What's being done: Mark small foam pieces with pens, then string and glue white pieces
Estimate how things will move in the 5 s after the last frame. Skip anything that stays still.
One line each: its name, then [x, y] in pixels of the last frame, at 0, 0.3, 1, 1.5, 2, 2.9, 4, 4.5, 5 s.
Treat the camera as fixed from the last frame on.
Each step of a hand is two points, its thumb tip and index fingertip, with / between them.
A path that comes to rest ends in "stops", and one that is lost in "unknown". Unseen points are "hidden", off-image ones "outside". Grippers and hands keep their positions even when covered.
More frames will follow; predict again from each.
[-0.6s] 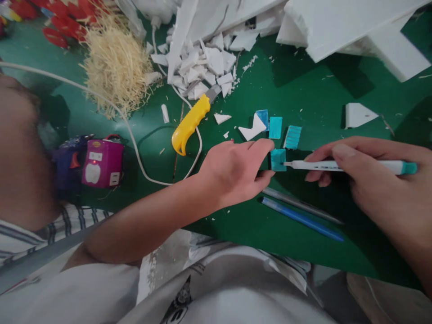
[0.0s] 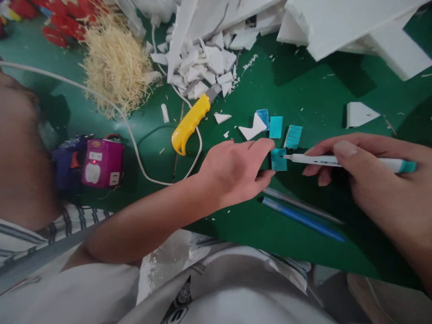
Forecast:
white marker with teal end: [350, 162] [353, 162] [348, 170] [350, 168] [343, 161] [339, 164] [334, 164] [341, 169] [341, 168]
right hand: [329, 145]/[313, 160] [327, 145]/[312, 161] [319, 149]/[307, 169] [321, 148]/[310, 167] [322, 147]/[307, 157] [315, 152]/[303, 161] [311, 155]/[301, 161] [312, 156]/[303, 168] [314, 155]/[304, 167]

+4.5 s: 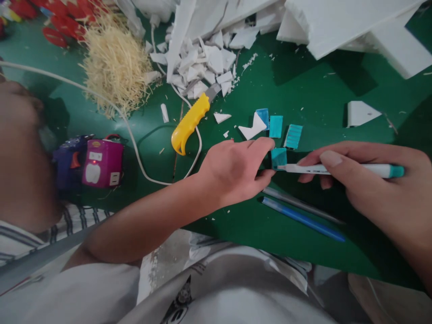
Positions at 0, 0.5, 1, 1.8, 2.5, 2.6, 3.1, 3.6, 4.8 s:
white marker with teal end: [341, 169] [341, 168] [342, 168] [340, 170] [342, 171] [342, 171] [339, 172] [343, 172] [361, 161]
teal foam rectangle: [279, 158] [279, 159] [279, 159] [279, 159] [279, 158] [279, 158] [279, 158] [279, 159] [271, 154]
right hand: [311, 156]/[303, 168] [314, 155]/[304, 167] [316, 155]/[305, 169] [314, 154]/[303, 168] [314, 158]/[305, 170] [314, 157]/[305, 171] [313, 157]/[305, 172] [315, 155]/[308, 172] [335, 142]/[318, 156]

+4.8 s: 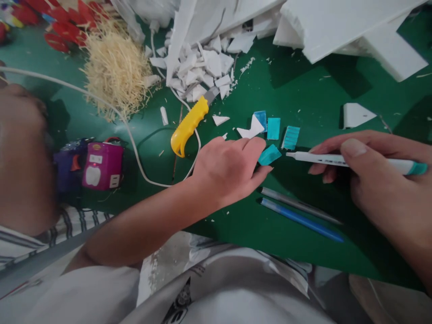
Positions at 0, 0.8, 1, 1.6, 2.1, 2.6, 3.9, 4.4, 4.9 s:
white marker with teal end: [356, 162] [344, 170] [344, 164] [347, 168] [348, 161] [344, 162] [340, 173] [347, 165] [337, 162]
right hand: [331, 144]/[315, 157] [316, 153]/[306, 166] [321, 149]/[308, 163] [320, 148]/[308, 164] [325, 143]/[313, 160] [319, 146]/[306, 158] [313, 154]/[302, 168] [323, 148]/[310, 162] [317, 151]/[303, 156]

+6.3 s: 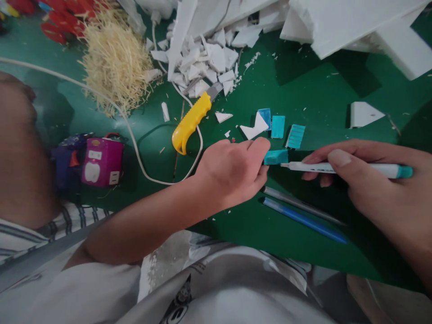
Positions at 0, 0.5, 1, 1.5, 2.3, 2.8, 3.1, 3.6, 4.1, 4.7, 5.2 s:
white marker with teal end: [347, 168] [345, 170] [342, 162] [338, 161] [337, 166] [334, 163] [354, 161] [365, 159] [365, 160] [363, 159] [356, 159]
teal foam rectangle: [276, 157] [276, 158] [276, 158] [276, 158] [276, 158] [276, 159] [276, 161] [274, 158] [274, 157] [280, 146] [275, 152]
left hand: [258, 163]/[257, 158] [259, 162]/[257, 157] [259, 163]/[257, 158] [259, 162]/[257, 157] [259, 163]/[257, 157] [260, 162]/[258, 156] [253, 161]/[265, 147] [275, 174]/[252, 157] [272, 167]/[256, 155] [278, 156]/[263, 144] [263, 159]/[258, 153]
right hand: [318, 151]/[308, 168] [317, 153]/[305, 168] [319, 150]/[307, 160] [319, 154]/[304, 160] [317, 151]/[302, 161] [313, 152]/[301, 160] [334, 143]/[315, 156] [350, 139]/[323, 151] [345, 137]/[324, 153] [343, 138]/[320, 153] [332, 142]/[316, 151]

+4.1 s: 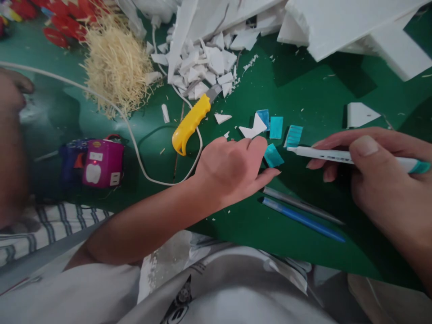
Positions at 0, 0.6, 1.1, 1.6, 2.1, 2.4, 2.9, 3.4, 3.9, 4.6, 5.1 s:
white marker with teal end: [359, 158] [358, 158] [351, 158] [343, 161] [341, 170] [342, 170] [343, 169] [349, 168] [348, 163] [359, 161] [368, 156]
teal foam rectangle: [273, 157] [278, 147] [273, 152] [270, 157] [270, 157] [270, 157] [270, 157] [270, 157] stops
translucent marker cap: hidden hidden hidden hidden hidden hidden hidden hidden hidden [253, 144] [270, 147]
left hand: [271, 167]/[255, 155] [276, 156]/[261, 145] [261, 159]/[257, 153] [257, 163]/[258, 154] [257, 163]/[258, 152] [258, 163]/[259, 153] [258, 163]/[259, 152] [258, 162]/[259, 152] [257, 163]/[259, 153] [246, 154]/[238, 147] [260, 150]/[249, 156]
right hand: [340, 137]/[320, 152] [338, 137]/[316, 152] [328, 141]/[313, 150] [320, 148]/[306, 155] [314, 156]/[304, 168] [314, 151]/[304, 164] [320, 151]/[306, 165] [323, 145]/[311, 163] [327, 143]/[311, 157] [339, 141]/[320, 158] [355, 137]/[331, 150]

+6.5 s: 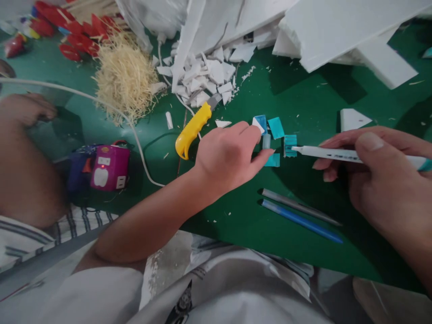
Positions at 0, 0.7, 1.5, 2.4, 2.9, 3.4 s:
white marker with teal end: [362, 157] [363, 157] [373, 156] [380, 184] [363, 185] [326, 198]
translucent marker cap: [267, 141] [268, 141] [279, 148] [303, 174] [304, 178] [293, 187]
left hand: [267, 151]/[250, 149] [261, 145]/[253, 147] [272, 153]/[266, 151] [301, 179]/[286, 171] [295, 183]/[295, 182] [281, 195]/[270, 194]
right hand: [348, 134]/[328, 151] [345, 137]/[325, 150] [355, 132]/[345, 147] [386, 186]/[354, 170] unknown

